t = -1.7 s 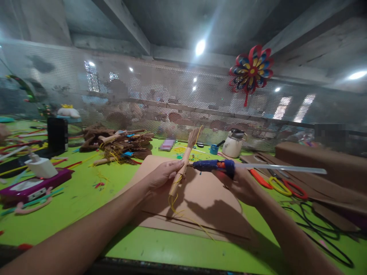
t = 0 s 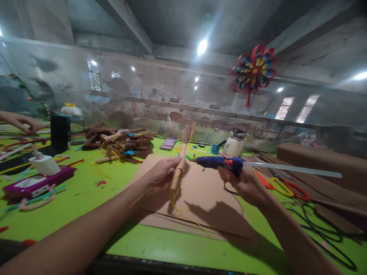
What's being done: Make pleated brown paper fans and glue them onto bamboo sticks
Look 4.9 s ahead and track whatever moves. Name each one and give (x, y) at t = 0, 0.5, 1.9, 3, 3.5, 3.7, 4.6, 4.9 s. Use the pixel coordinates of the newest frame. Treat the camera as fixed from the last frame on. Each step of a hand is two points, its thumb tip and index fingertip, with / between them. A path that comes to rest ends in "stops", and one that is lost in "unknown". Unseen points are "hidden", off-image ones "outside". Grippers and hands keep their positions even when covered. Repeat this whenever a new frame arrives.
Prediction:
folded brown paper fan with yellow string: (182, 159) (180, 154) (186, 147) (180, 149) (178, 151) stops
blue hot glue gun: (221, 163) (210, 168) (217, 175) stops
left hand: (183, 159)/(185, 164) (184, 160)/(185, 164) (186, 160)/(189, 162) (184, 159)/(189, 155) (185, 159)/(187, 150) (186, 160)/(186, 150) (185, 162)/(183, 148) (185, 162)/(181, 146)
right hand: (222, 170)/(220, 175) (209, 174)/(211, 172) (183, 174)/(184, 174) (188, 177)/(187, 174) (190, 177)/(189, 176) (190, 177)/(187, 172) (188, 179)/(184, 171) (188, 180)/(183, 168)

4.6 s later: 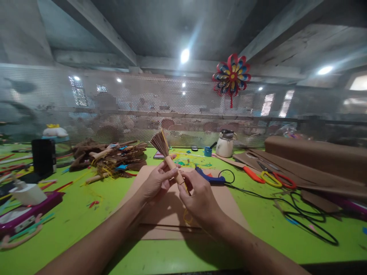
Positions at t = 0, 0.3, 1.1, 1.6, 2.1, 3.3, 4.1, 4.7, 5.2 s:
folded brown paper fan with yellow string: (170, 163) (170, 163) (193, 154) (192, 152) (192, 154) (192, 157) stops
left hand: (178, 170)/(175, 156) (178, 170)/(173, 155) (180, 177)/(176, 178) (180, 172)/(176, 177) (179, 172)/(178, 175) (177, 176)/(179, 173) (176, 169)/(172, 177) (175, 175)/(173, 174) (176, 178)/(176, 173)
right hand: (183, 186)/(178, 179) (182, 187)/(176, 176) (196, 169)/(197, 163) (196, 169)/(196, 162) (196, 169)/(195, 162) (196, 170)/(195, 163) (194, 171)/(193, 164) stops

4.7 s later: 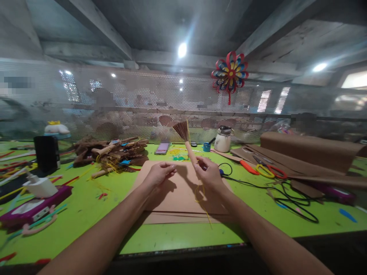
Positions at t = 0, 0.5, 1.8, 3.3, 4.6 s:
folded brown paper fan with yellow string: (190, 151) (190, 152) (189, 151) (169, 145) (178, 148)
left hand: (178, 167)/(176, 167) (179, 170)/(179, 166) (145, 195)/(148, 191) (170, 152)/(174, 150) (177, 155)/(180, 156)
right hand: (195, 165)/(193, 158) (195, 165)/(193, 159) (194, 166)/(193, 160) (182, 181)/(175, 192) (181, 182)/(180, 182)

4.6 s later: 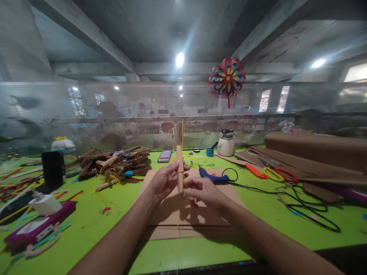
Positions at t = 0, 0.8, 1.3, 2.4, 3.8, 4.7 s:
folded brown paper fan with yellow string: (180, 157) (179, 159) (178, 159) (183, 159) (191, 156) (192, 154)
left hand: (179, 164)/(183, 164) (182, 165)/(182, 161) (180, 163)/(184, 159) (188, 166)/(188, 171) (179, 164)/(174, 172) (175, 158)/(177, 172)
right hand: (184, 192)/(184, 192) (189, 199)/(188, 204) (189, 200)/(189, 208) (184, 188)/(188, 194) (188, 182)/(192, 188) (189, 180)/(192, 186)

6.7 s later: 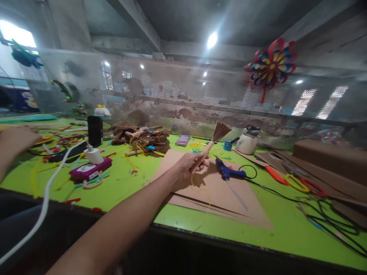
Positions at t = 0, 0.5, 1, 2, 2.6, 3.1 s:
folded brown paper fan with yellow string: (209, 147) (207, 147) (208, 144) (208, 138) stops
left hand: (204, 155)/(208, 160) (203, 155)/(207, 159) (204, 152)/(207, 156) (207, 151)/(206, 153) (208, 151)/(210, 152) (207, 152)/(211, 151)

